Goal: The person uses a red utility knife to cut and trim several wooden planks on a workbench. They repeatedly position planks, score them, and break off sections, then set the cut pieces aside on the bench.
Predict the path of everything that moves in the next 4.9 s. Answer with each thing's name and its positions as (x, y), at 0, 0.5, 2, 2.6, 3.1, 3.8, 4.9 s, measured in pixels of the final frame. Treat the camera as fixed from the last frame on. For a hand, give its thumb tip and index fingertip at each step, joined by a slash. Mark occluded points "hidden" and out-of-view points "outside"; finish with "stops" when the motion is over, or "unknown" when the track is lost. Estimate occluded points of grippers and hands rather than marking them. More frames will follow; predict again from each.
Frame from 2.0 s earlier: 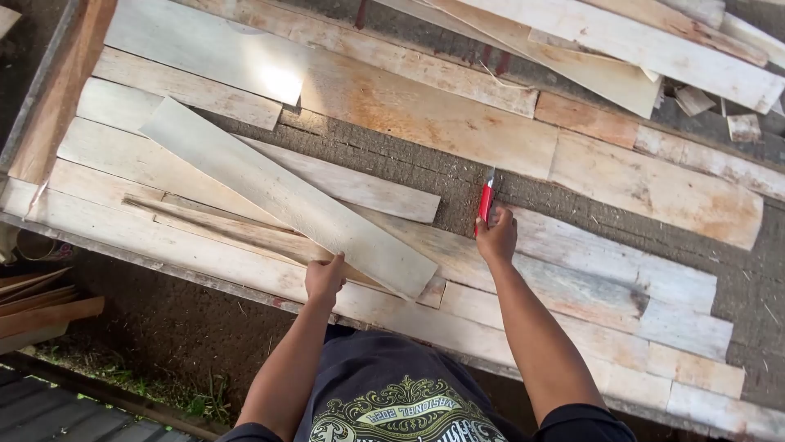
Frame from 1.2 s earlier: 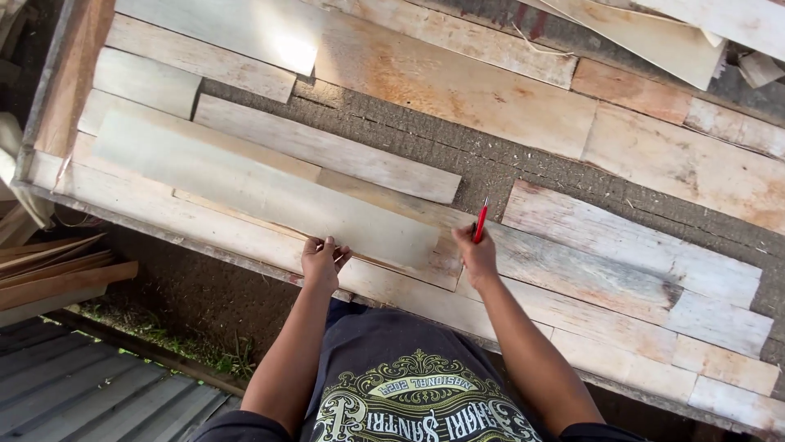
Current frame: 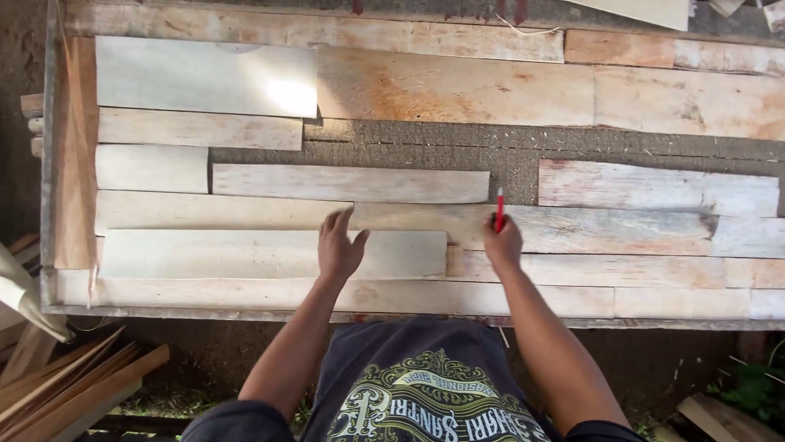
red utility knife: (499, 211) (509, 188) (512, 183) (520, 194) (539, 182) (547, 139) (548, 121)
narrow greyish-white veneer strip: (351, 184) (361, 188) (359, 183) (364, 184) (389, 123) (401, 86) (393, 90)
left hand: (365, 233)/(351, 208) (371, 206)/(366, 166) (359, 209)/(358, 176) (357, 215)/(354, 181) (365, 185)/(362, 146) (383, 195)/(375, 158) (409, 140)/(391, 118)
right hand: (488, 217)/(491, 227) (495, 198)/(500, 197) (493, 191)/(496, 190) (503, 196)/(507, 197) (525, 174)/(524, 176) (530, 134)/(533, 128) (523, 123)/(525, 129)

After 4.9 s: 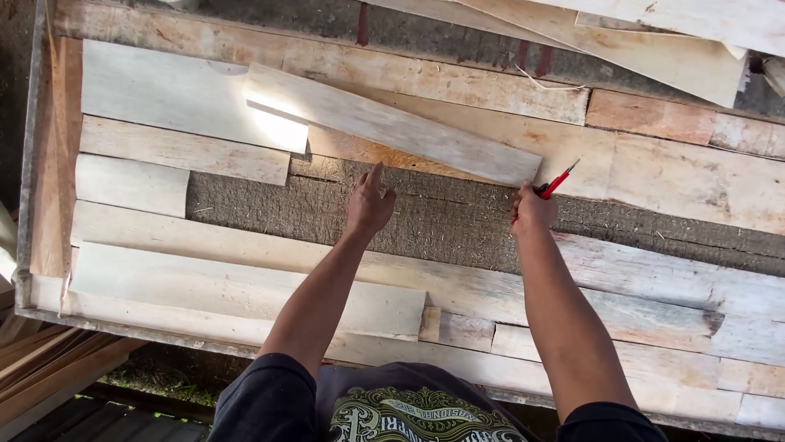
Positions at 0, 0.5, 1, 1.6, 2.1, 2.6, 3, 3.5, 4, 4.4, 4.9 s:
red utility knife: (553, 185) (572, 216) (599, 238) (602, 227) (593, 227) (602, 233) (597, 233) (600, 231) (600, 229) (598, 229) (589, 212)
narrow greyish-white veneer strip: (392, 126) (399, 150) (441, 186) (433, 188) (423, 188) (421, 187) (423, 187) (430, 186) stops
left hand: (396, 192)/(382, 164) (373, 198)/(350, 187) (345, 195)/(343, 192) (347, 191)/(345, 193) (347, 190)/(348, 195) (345, 190)/(343, 195) (345, 191)/(344, 194) (350, 194)/(345, 195) (366, 212)/(351, 182) (363, 215)/(351, 185) (343, 198)/(326, 174)
right hand: (526, 183)/(528, 189) (554, 207)/(556, 208) (585, 226)/(592, 224) (581, 221)/(586, 220) (571, 224)/(577, 220) (577, 226)/(584, 222) (575, 227)/(583, 222) (576, 223)/(587, 222) (577, 222)/(586, 221) (577, 222)/(584, 221) (571, 210)/(579, 206)

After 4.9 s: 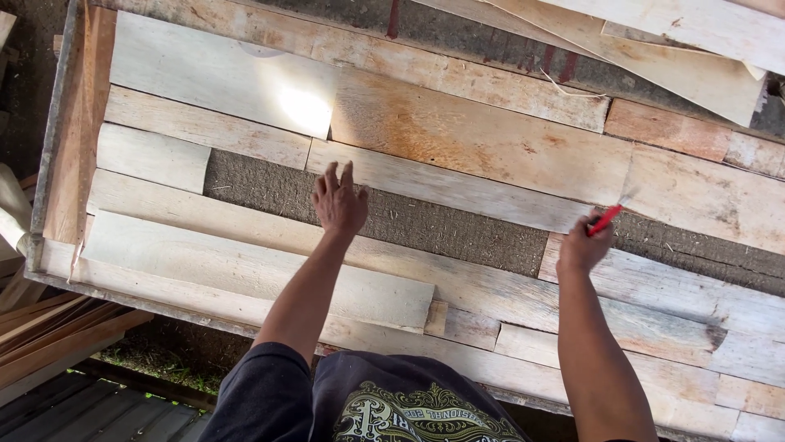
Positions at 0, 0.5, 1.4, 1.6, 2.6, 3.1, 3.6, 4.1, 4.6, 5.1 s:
red utility knife: (605, 219) (413, 108) (379, 107) (379, 108) (343, 123) (332, 136) (331, 136) (330, 138) (329, 139) (337, 141)
left hand: (364, 187)/(349, 162) (344, 136)/(324, 104) (333, 123)/(331, 96) (334, 124)/(332, 96) (317, 123)/(321, 96) (302, 119)/(322, 98) stops
right hand: (586, 215)/(595, 212) (421, 126)/(420, 93) (391, 125)/(386, 92) (392, 127)/(386, 92) (342, 141)/(336, 118) (339, 145)/(345, 135) (338, 147)/(343, 136) (336, 149)/(342, 138) (335, 152)/(344, 140) (343, 156)/(353, 145)

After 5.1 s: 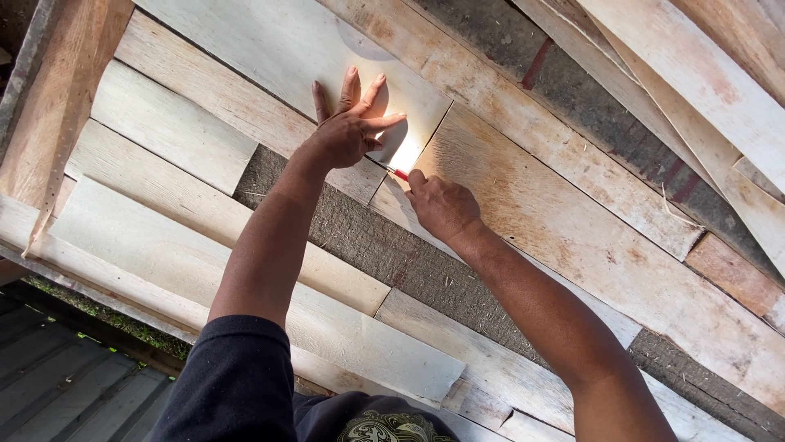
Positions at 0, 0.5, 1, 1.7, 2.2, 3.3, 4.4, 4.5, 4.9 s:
red utility knife: (404, 177) (408, 180) (413, 183) (424, 188) (433, 193) (395, 171) (411, 180) (414, 180) (418, 184)
right hand: (406, 196)/(420, 188) (414, 199)/(427, 190) (418, 201)/(430, 193) (430, 208)/(443, 195) (439, 210)/(450, 200) (401, 188)/(412, 182) (418, 197)/(428, 193) (421, 195)/(432, 194) (427, 200)/(438, 197)

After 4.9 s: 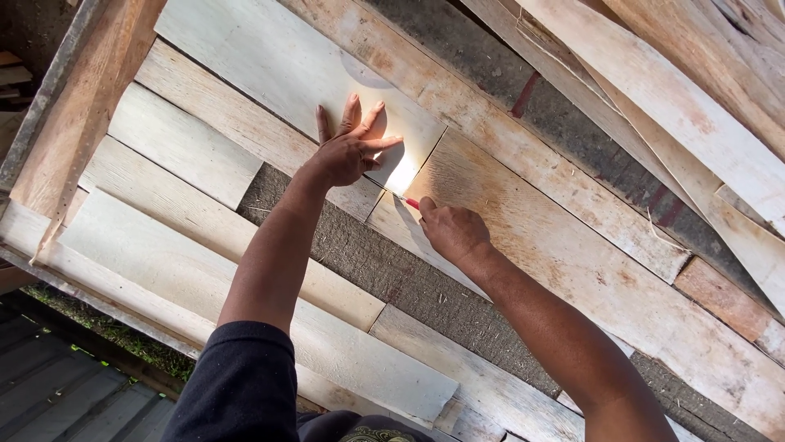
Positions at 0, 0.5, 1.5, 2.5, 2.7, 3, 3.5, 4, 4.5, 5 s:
red utility knife: (413, 204) (421, 210) (425, 202) (425, 205) (424, 204) (424, 203) (424, 202) (425, 202) (482, 256) (538, 342)
thin veneer sliver: hidden hidden hidden hidden hidden (386, 197) (382, 201) (376, 207) (370, 213) hidden
left hand: (378, 167)/(397, 140) (378, 169)/(397, 140) (384, 191)/(383, 187) (400, 198)/(397, 195) (398, 198)/(393, 190) (399, 196)/(393, 189) (398, 188)/(392, 188) (395, 187)/(390, 187) (369, 219)/(369, 220) (353, 225)/(352, 223)
right hand: (421, 220)/(432, 217) (428, 226)/(438, 221) (412, 222)/(424, 214) (412, 219)/(425, 214) (413, 221)/(425, 216) (413, 221)/(425, 213) (411, 220)/(424, 214) (413, 220)/(426, 215) (459, 266)/(471, 263) (526, 323)/(537, 332)

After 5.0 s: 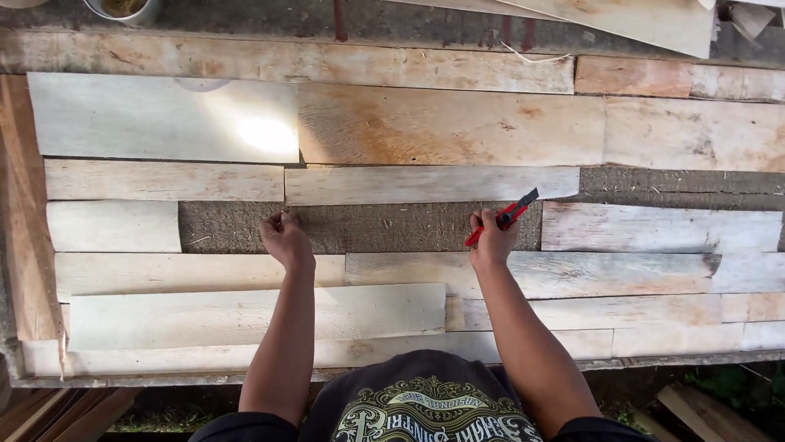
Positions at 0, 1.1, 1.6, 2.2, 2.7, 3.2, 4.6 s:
red utility knife: (504, 217) (497, 214) (493, 214) (510, 214) (595, 204) (596, 203) (351, 289)
narrow greyish-white veneer strip: (432, 185) (436, 187) (434, 188) (437, 189) (442, 188) (446, 189) (424, 214)
left hand: (285, 213)/(283, 212) (283, 214)/(280, 212) (281, 215)/(279, 213) (281, 215)/(279, 214) (292, 213)/(289, 213) (297, 213)/(292, 213) (234, 352)/(231, 354)
right hand: (484, 208)/(499, 210) (478, 206)/(492, 206) (471, 203)/(487, 205) (487, 206)/(505, 207) (577, 200)/(590, 197) (576, 201)/(589, 196) (344, 310)/(348, 295)

